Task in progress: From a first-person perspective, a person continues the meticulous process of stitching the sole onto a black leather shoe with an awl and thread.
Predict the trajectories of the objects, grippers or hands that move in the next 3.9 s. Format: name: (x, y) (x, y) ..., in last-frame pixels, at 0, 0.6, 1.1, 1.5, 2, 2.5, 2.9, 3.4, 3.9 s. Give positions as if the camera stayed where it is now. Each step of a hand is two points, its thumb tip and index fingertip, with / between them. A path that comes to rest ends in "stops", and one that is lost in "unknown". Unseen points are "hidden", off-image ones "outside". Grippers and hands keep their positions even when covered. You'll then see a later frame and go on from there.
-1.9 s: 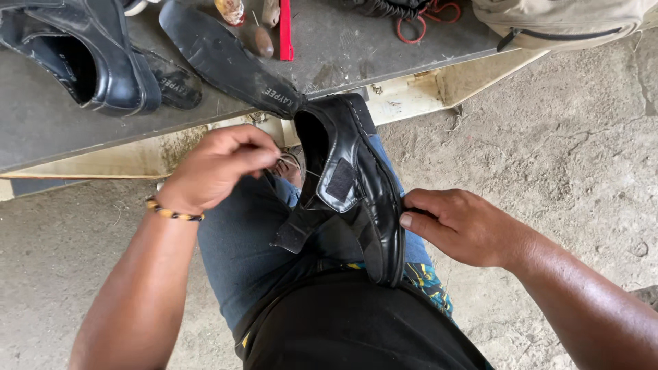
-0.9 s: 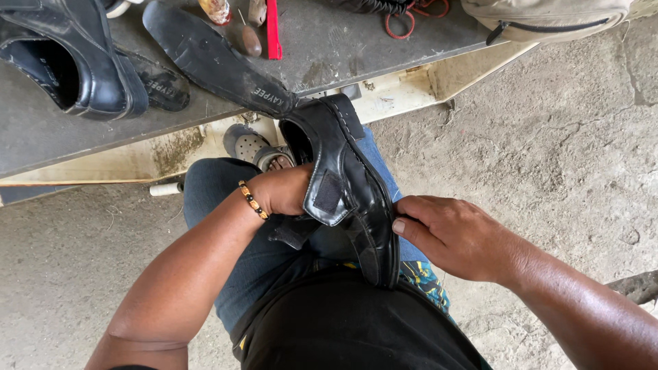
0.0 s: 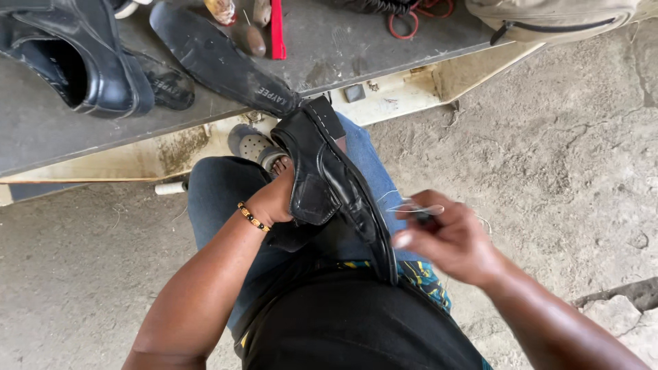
red-handled stitching awl: (419, 215) (402, 199) (406, 206) (406, 211) (407, 211) (402, 214) (399, 215) stops
white stitching thread: (395, 206) (378, 197) (379, 206) (380, 208) (381, 209) (381, 201) (272, 201) (477, 211) (476, 219)
left hand: (333, 197)/(338, 161) (294, 186)/(296, 179) (286, 182)/(289, 170) (282, 180)/(287, 162) (280, 179)/(288, 155) (269, 191)/(263, 194) (221, 198)/(221, 207) (299, 202)/(286, 202) (267, 175)/(268, 173)
right hand: (404, 238)/(403, 223) (399, 211)/(392, 196) (402, 215)/(391, 203) (400, 219)/(391, 206) (402, 221)/(392, 208) (584, 180)/(555, 211) (408, 206)/(407, 223) (362, 235)/(396, 219) (366, 234)/(397, 222)

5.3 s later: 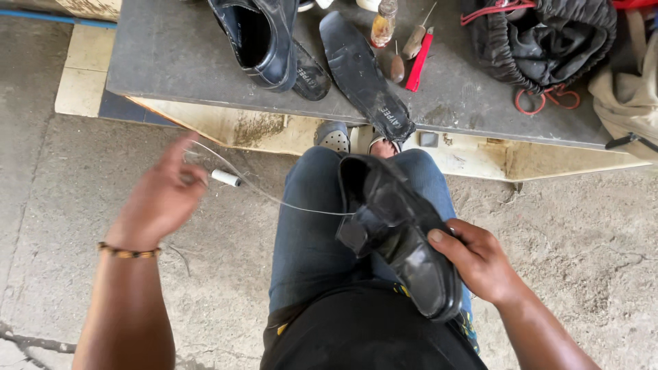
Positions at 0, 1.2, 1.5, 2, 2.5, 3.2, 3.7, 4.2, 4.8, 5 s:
black leather strap shoe: (401, 231) (388, 225) (380, 225) (376, 223) (386, 221) (387, 216) (402, 224) (407, 240) (396, 236) (399, 236)
red-handled stitching awl: hidden (499, 251) (442, 273) (439, 269) (443, 267) (427, 263) (448, 249) (460, 254) hidden hidden
white stitching thread: (272, 198) (430, 241) (430, 241) (430, 241) (430, 241) (430, 241) (430, 241) (430, 241) (290, 197) (302, 202)
left hand: (206, 189)/(197, 138) (392, 266)/(405, 245) (381, 260)/(393, 234) (380, 262)/(393, 234) (403, 282)/(416, 259) (415, 278)/(420, 253) (403, 261)/(424, 245) (347, 232)/(342, 232) (361, 223)/(371, 220) (383, 232)/(391, 228)
right hand: (435, 242)/(452, 263) (500, 258)/(485, 243) (441, 288)/(425, 260) (432, 278)/(418, 258) (448, 278)/(430, 261) (434, 274)/(438, 282) (449, 265)/(439, 267) (466, 260)/(447, 254) (450, 252)/(436, 258) (446, 257)/(435, 267)

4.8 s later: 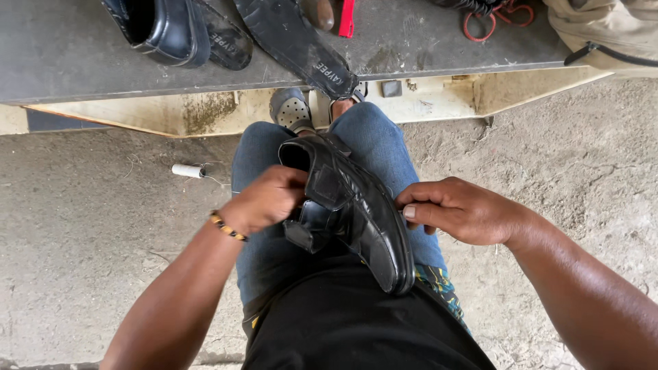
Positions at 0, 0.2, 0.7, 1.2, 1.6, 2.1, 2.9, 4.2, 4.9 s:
black leather strap shoe: (353, 208) (355, 208) (352, 210) (346, 206) (332, 196) (330, 194) (329, 204) (348, 220) (351, 224)
red-handled stitching awl: hidden hidden hidden (425, 211) (380, 231) (391, 234) (387, 206) (397, 222) (394, 201)
white stitching thread: (228, 189) (244, 192) (248, 196) (397, 210) (395, 204) (392, 205) (256, 196) (360, 199) (366, 201)
left hand: (316, 201)/(326, 195) (340, 206)/(349, 200) (330, 231)/(345, 215) (335, 211)/(345, 196) (331, 203)/(339, 180) (313, 213)/(324, 203) (229, 195)/(233, 185) (350, 200)/(348, 202) (360, 203)/(357, 204)
right hand: (409, 215)/(398, 222) (405, 221)/(397, 232) (403, 222)/(411, 237) (393, 245)/(431, 225) (361, 259)/(374, 243) (366, 270)/(377, 243) (380, 218)/(375, 202) (397, 240)/(392, 220) (392, 215)/(385, 198)

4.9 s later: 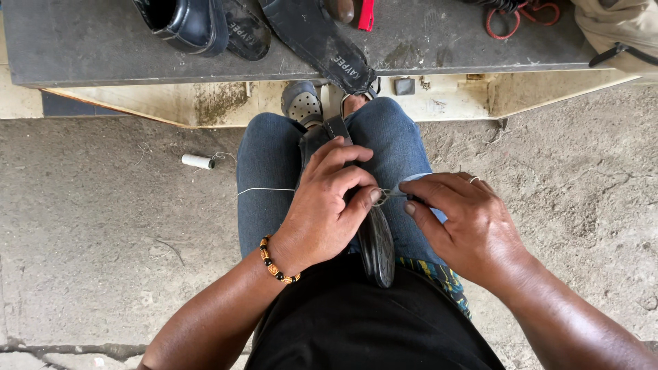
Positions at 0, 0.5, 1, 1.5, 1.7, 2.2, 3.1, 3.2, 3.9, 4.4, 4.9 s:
black leather strap shoe: (367, 218) (367, 213) (355, 196) (351, 193) (353, 194) (355, 192) (355, 195) (353, 189) (356, 190) (345, 198) (346, 198)
red-handled stitching awl: (413, 197) (431, 207) (452, 219) (427, 218) (425, 221) (421, 225) (435, 254) (439, 249) (458, 242) (420, 245) (423, 240)
white stitching thread: (385, 195) (391, 189) (402, 196) (407, 202) (398, 208) (408, 215) (408, 209) (422, 227) (424, 223) (395, 212) (395, 212)
left hand: (379, 197)/(375, 198) (376, 200)/(376, 202) (320, 177)/(327, 160) (266, 188)/(270, 181) (238, 186)/(246, 203) (283, 195)/(268, 202) (260, 183)/(272, 178) (282, 188)/(302, 179) (364, 222)/(374, 202) (351, 236)/(364, 213) (348, 236)/(363, 191)

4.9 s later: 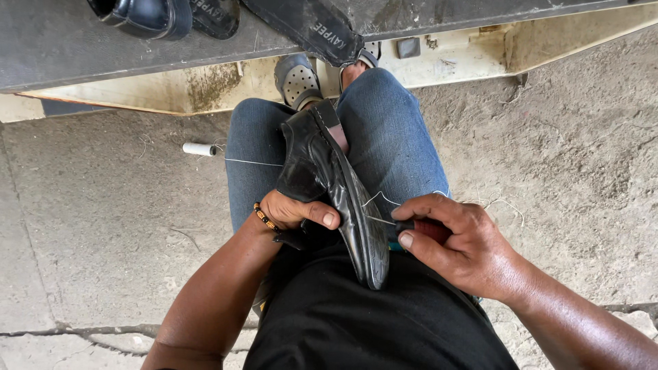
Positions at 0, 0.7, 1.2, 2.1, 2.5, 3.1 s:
black leather strap shoe: (334, 187) (344, 188) (333, 185) (341, 192) (366, 188) (367, 184)
red-handled stitching awl: (419, 229) (440, 227) (430, 229) (434, 202) (438, 195) (439, 184)
white stitching thread: (382, 197) (382, 197) (382, 197) (382, 197) (234, 161) (300, 178)
left hand: (338, 228)/(353, 178) (349, 246)/(357, 237) (376, 244)/(381, 224) (352, 214)/(372, 187) (288, 195)/(287, 189) (282, 194)/(276, 172)
right hand: (406, 243)/(398, 225) (423, 242)/(422, 233) (417, 241)/(421, 236) (422, 218)/(414, 205) (435, 209)/(421, 202) (440, 201)/(427, 199)

